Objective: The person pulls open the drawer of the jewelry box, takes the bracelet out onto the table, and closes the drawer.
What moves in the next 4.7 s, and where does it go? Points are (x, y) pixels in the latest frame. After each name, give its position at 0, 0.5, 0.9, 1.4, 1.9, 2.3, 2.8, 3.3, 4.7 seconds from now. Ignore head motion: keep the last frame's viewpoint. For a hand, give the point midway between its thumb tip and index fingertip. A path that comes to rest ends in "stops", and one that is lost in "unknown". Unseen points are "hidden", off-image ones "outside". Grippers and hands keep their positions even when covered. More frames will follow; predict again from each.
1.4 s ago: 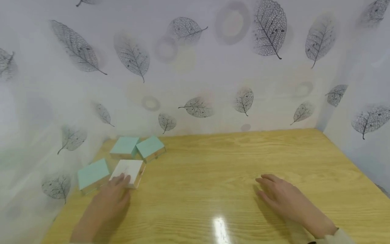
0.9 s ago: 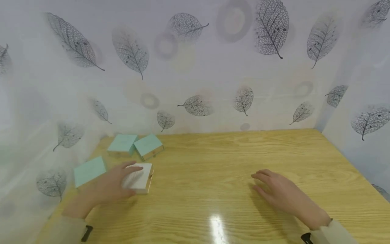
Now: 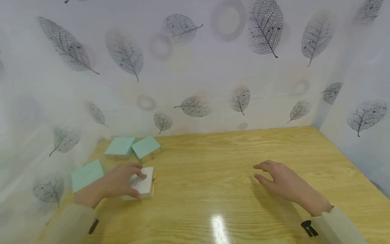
white jewelry box: (140, 182) (152, 183) (162, 182) (168, 182) (168, 183) (177, 182) (182, 183) (183, 183) (186, 182)
left hand: (143, 189) (156, 190) (166, 187) (169, 186) (168, 187) (176, 187) (182, 188) (184, 188) (190, 188)
right hand: (254, 173) (246, 173) (236, 177) (205, 183) (190, 181) (190, 180) (196, 181) (196, 181) (200, 179)

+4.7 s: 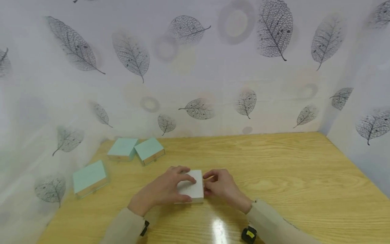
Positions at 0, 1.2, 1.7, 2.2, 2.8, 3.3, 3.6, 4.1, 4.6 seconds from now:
right hand: (204, 183) (208, 181) (209, 182) (210, 181) (211, 181) (212, 181) (213, 181) (216, 182) (219, 182)

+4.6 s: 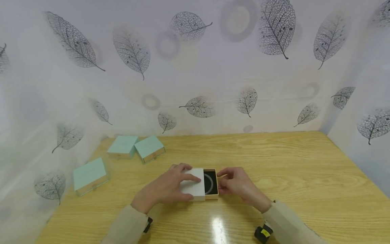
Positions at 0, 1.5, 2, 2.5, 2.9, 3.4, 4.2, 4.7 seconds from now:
black-lined jewelry box drawer: (211, 184) (213, 184) (214, 184) (214, 184) (214, 184) (215, 184) (216, 184) (220, 184)
right hand: (219, 181) (224, 180) (224, 180) (225, 180) (226, 181) (228, 180) (231, 181) (235, 181)

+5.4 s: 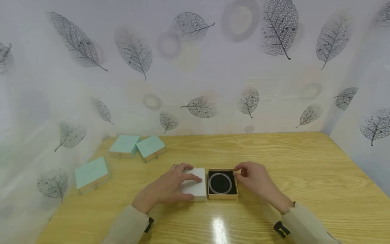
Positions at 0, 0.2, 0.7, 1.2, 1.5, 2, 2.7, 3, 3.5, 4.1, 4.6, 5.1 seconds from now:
translucent bangle bracelet: (220, 184) (220, 184) (220, 180) (221, 179) (222, 179) (227, 168) (239, 156) (241, 156) (244, 154) (242, 149) (242, 146) (243, 143)
right hand: (234, 174) (229, 178) (226, 178) (226, 175) (228, 174) (235, 165) (248, 154) (249, 154) (252, 151) (249, 150) stops

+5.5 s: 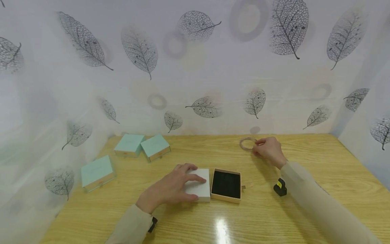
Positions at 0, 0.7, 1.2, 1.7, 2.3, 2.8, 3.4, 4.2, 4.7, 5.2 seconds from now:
right hand: (254, 148) (254, 147) (249, 156) (244, 179) (238, 182) (237, 182) (236, 181) (234, 180) (232, 180) (228, 181)

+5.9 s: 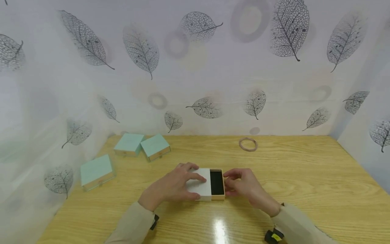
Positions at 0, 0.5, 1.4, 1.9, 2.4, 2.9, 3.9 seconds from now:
right hand: (225, 180) (222, 180) (219, 179) (215, 179) (215, 180) (212, 179) (246, 176)

